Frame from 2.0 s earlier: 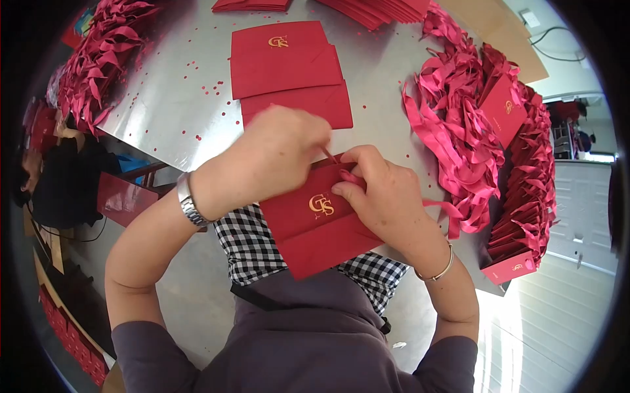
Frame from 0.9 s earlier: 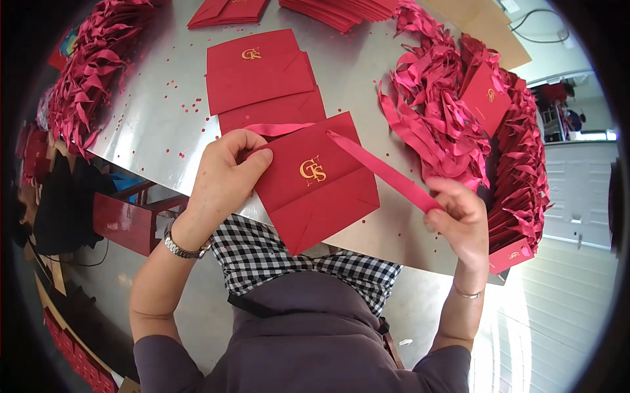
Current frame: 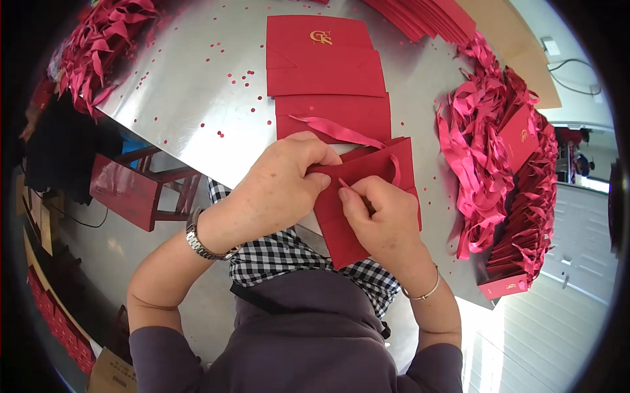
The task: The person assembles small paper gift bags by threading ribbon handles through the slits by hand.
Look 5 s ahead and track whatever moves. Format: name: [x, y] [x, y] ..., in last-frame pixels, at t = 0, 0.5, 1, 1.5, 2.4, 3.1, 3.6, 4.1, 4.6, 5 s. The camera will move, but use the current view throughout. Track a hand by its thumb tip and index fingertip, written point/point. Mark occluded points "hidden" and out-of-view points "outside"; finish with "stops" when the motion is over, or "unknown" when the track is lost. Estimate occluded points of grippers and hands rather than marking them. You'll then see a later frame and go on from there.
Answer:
red paper gift bag with gold logo: [362, 201] [355, 199] [355, 195] [351, 196] [348, 200] [353, 202] [348, 198] [350, 199] [354, 197] [371, 204]
pink satin ribbon: [394, 167] [391, 162] [394, 157] [390, 153] [357, 132] [370, 137] [356, 132] [357, 131] [353, 133] [400, 157]
left hand: [319, 177]/[326, 165] [319, 183]/[322, 172] [315, 176]/[319, 168] [314, 177]/[321, 168] [316, 181]/[330, 162] [317, 174]/[321, 162] [316, 178]/[327, 159] [315, 177]/[329, 153] [319, 180]/[339, 158] [339, 170]/[349, 166]
right hand: [343, 192]/[355, 199] [340, 186]/[354, 200] [346, 187]/[355, 192] [344, 182]/[353, 191] [348, 178]/[354, 182] [340, 182]/[355, 191] [350, 173]/[357, 181] [348, 173]/[353, 180] [346, 171]/[359, 156] [347, 188]/[364, 174]

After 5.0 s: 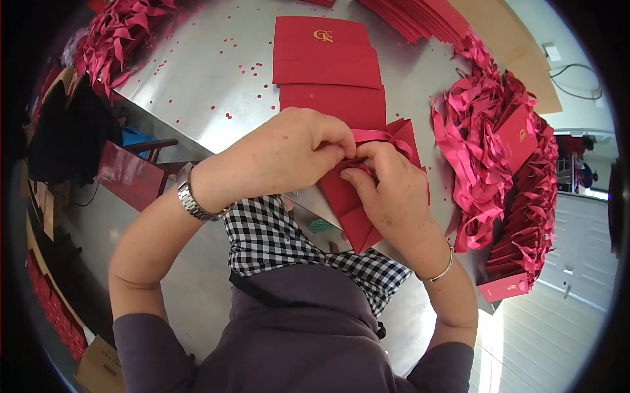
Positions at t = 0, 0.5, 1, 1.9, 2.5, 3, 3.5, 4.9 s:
red paper gift bag with gold logo: [366, 187] [379, 188] [373, 188] [370, 190] [372, 205] [374, 174] [358, 185] [352, 203]
pink satin ribbon: [394, 142] [403, 153] [398, 179] [345, 162] [333, 184] [350, 96] [372, 106] [373, 117]
pink satin ribbon: hidden hidden hidden hidden [415, 105] [478, 200] [464, 202] [457, 196]
left hand: [335, 153]/[346, 151] [341, 166]/[352, 161] [319, 163]/[326, 160] [257, 91]/[262, 83] [372, 156]/[386, 149] [289, 205]/[323, 202] [340, 143]/[339, 125] [349, 167]/[358, 147]
right hand: [344, 172]/[359, 158] [340, 182]/[365, 173] [374, 229]/[391, 197] [364, 232]/[390, 188] [417, 112]/[424, 111] [409, 179]/[412, 168] [394, 184]/[395, 178] [380, 160]/[385, 167]

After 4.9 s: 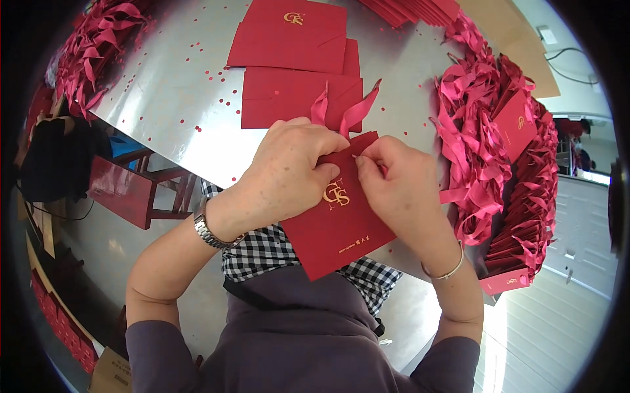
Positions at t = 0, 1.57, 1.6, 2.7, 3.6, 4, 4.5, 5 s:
red paper gift bag with gold logo: [337, 208] [337, 216] [338, 217] [355, 201] [354, 208] [353, 209] [348, 209] [339, 206]
pink satin ribbon: [354, 113] [350, 129] [350, 130] [380, 114] [382, 116] [382, 115] [374, 116] [368, 114]
pink satin ribbon: [451, 196] [361, 183] [361, 184] [400, 195] [388, 168] [390, 170] [376, 160] [366, 153]
left hand: [331, 170]/[340, 148] [248, 147]/[258, 126] [256, 168]/[264, 144] [301, 181]/[313, 150] [312, 185]/[315, 170] [314, 182]/[315, 172] [303, 181]/[301, 171] [297, 175]/[297, 162]
right hand: [365, 161]/[371, 168] [357, 199]/[370, 180] [358, 200]/[371, 180] [411, 289]/[421, 269] [332, 205]/[342, 203] [336, 200]/[353, 212] [329, 187]/[342, 197] [322, 188]/[334, 197]

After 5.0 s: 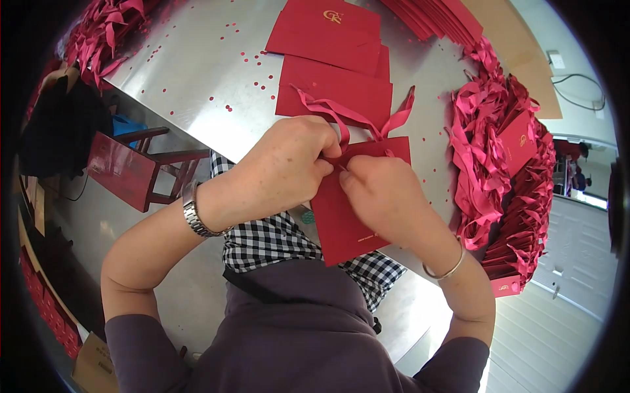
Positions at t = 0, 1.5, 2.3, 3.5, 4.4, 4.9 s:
red paper gift bag with gold logo: [359, 201] [356, 192] [379, 192] [366, 185] [426, 168] [551, 169]
pink satin ribbon: [397, 118] [395, 109] [388, 108] [378, 108] [357, 55] [570, 130]
pink satin ribbon: [389, 153] [391, 142] [369, 216] [362, 159] [478, 145] [565, 156]
left hand: [321, 167]/[323, 155] [326, 150]/[331, 146] [320, 162]/[327, 161] [303, 87]/[313, 84] [342, 196]/[339, 186] [530, 147]/[525, 149]
right hand: [344, 182]/[354, 192] [340, 162]/[352, 173] [371, 243]/[387, 235] [354, 246]/[391, 199] [428, 242]/[463, 229] [457, 164]/[465, 150]

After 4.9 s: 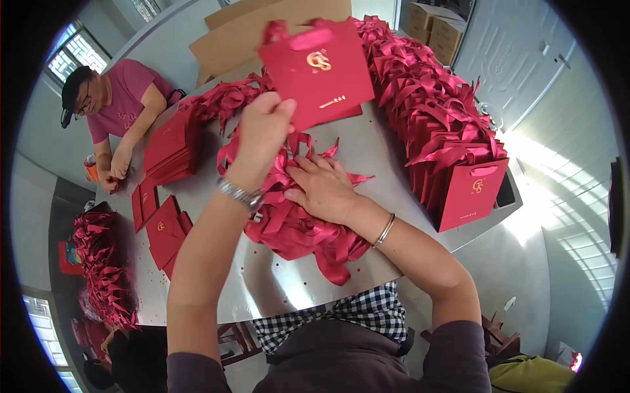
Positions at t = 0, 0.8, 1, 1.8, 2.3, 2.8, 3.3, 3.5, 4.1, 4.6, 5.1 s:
red paper gift bag with gold logo: [317, 74] [349, 102] [345, 103] [342, 83] [334, 69] [341, 85] [338, 69] [340, 66] [336, 75] [322, 88] [322, 88]
pink satin ribbon: [311, 39] [342, 77] [338, 77] [336, 60] [331, 45] [338, 65] [338, 47] [337, 44] [336, 57] [318, 64] [318, 64]
red paper gift bag with gold logo: [164, 231] [164, 231] [164, 231] [164, 231] [164, 231] [164, 231] [164, 231] [164, 231] [170, 233] [137, 244] [217, 284]
pink satin ribbon: hidden hidden hidden hidden hidden hidden hidden hidden hidden [240, 192] [242, 221]
left hand: [293, 100]/[292, 108] [328, 113]/[311, 115] [314, 112]/[302, 105] [195, 290]/[193, 284] [196, 291]/[194, 285] [197, 290]/[195, 284] [198, 290]/[196, 285] [199, 291]/[197, 285] [171, 249]/[155, 238] [144, 256]/[139, 253] [212, 283]/[198, 274]
right hand: [288, 194]/[292, 170] [292, 197]/[297, 172] [291, 197]/[294, 169] [354, 130]/[352, 121] [339, 117]/[343, 100] [345, 118]/[336, 93] [329, 98]/[320, 89] [329, 98]/[324, 91] [340, 106]/[335, 96] [242, 190]/[249, 185] [226, 201]/[231, 198]

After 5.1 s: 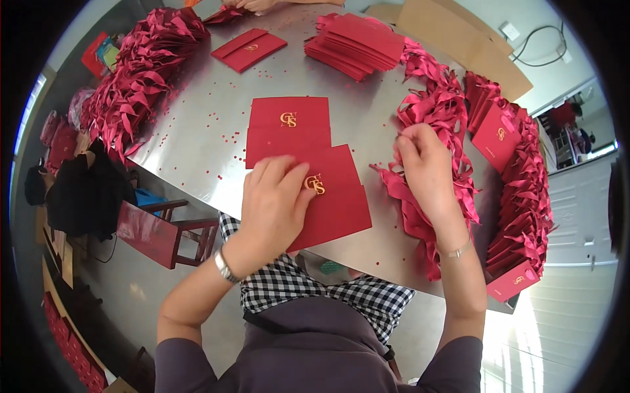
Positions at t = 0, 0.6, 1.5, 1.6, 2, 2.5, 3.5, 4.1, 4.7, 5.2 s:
red paper gift bag with gold logo: [317, 196] [323, 211] [326, 222] [329, 222] [326, 225] [330, 228] [330, 225] [338, 211] [324, 173] hidden
pink satin ribbon: [396, 165] [390, 174] [398, 189] [402, 189] [389, 173] [390, 178] [350, 195] [381, 174] hidden hidden
left hand: [308, 191]/[305, 169] [325, 189]/[329, 171] [325, 188]/[331, 178] [324, 188]/[331, 172] [327, 172]/[335, 168] [331, 182]/[334, 181] [293, 223]/[283, 206] [300, 203]/[301, 194] [319, 180]/[309, 172] [312, 178]/[312, 159]
right hand: [402, 138]/[404, 140] [346, 181]/[348, 179] [337, 186]/[338, 182] [337, 179]/[340, 171] [342, 190]/[353, 181] [338, 199]/[350, 175] [365, 210]/[369, 184] [446, 219]/[440, 197] [404, 172]/[401, 176] [387, 161]/[381, 159]

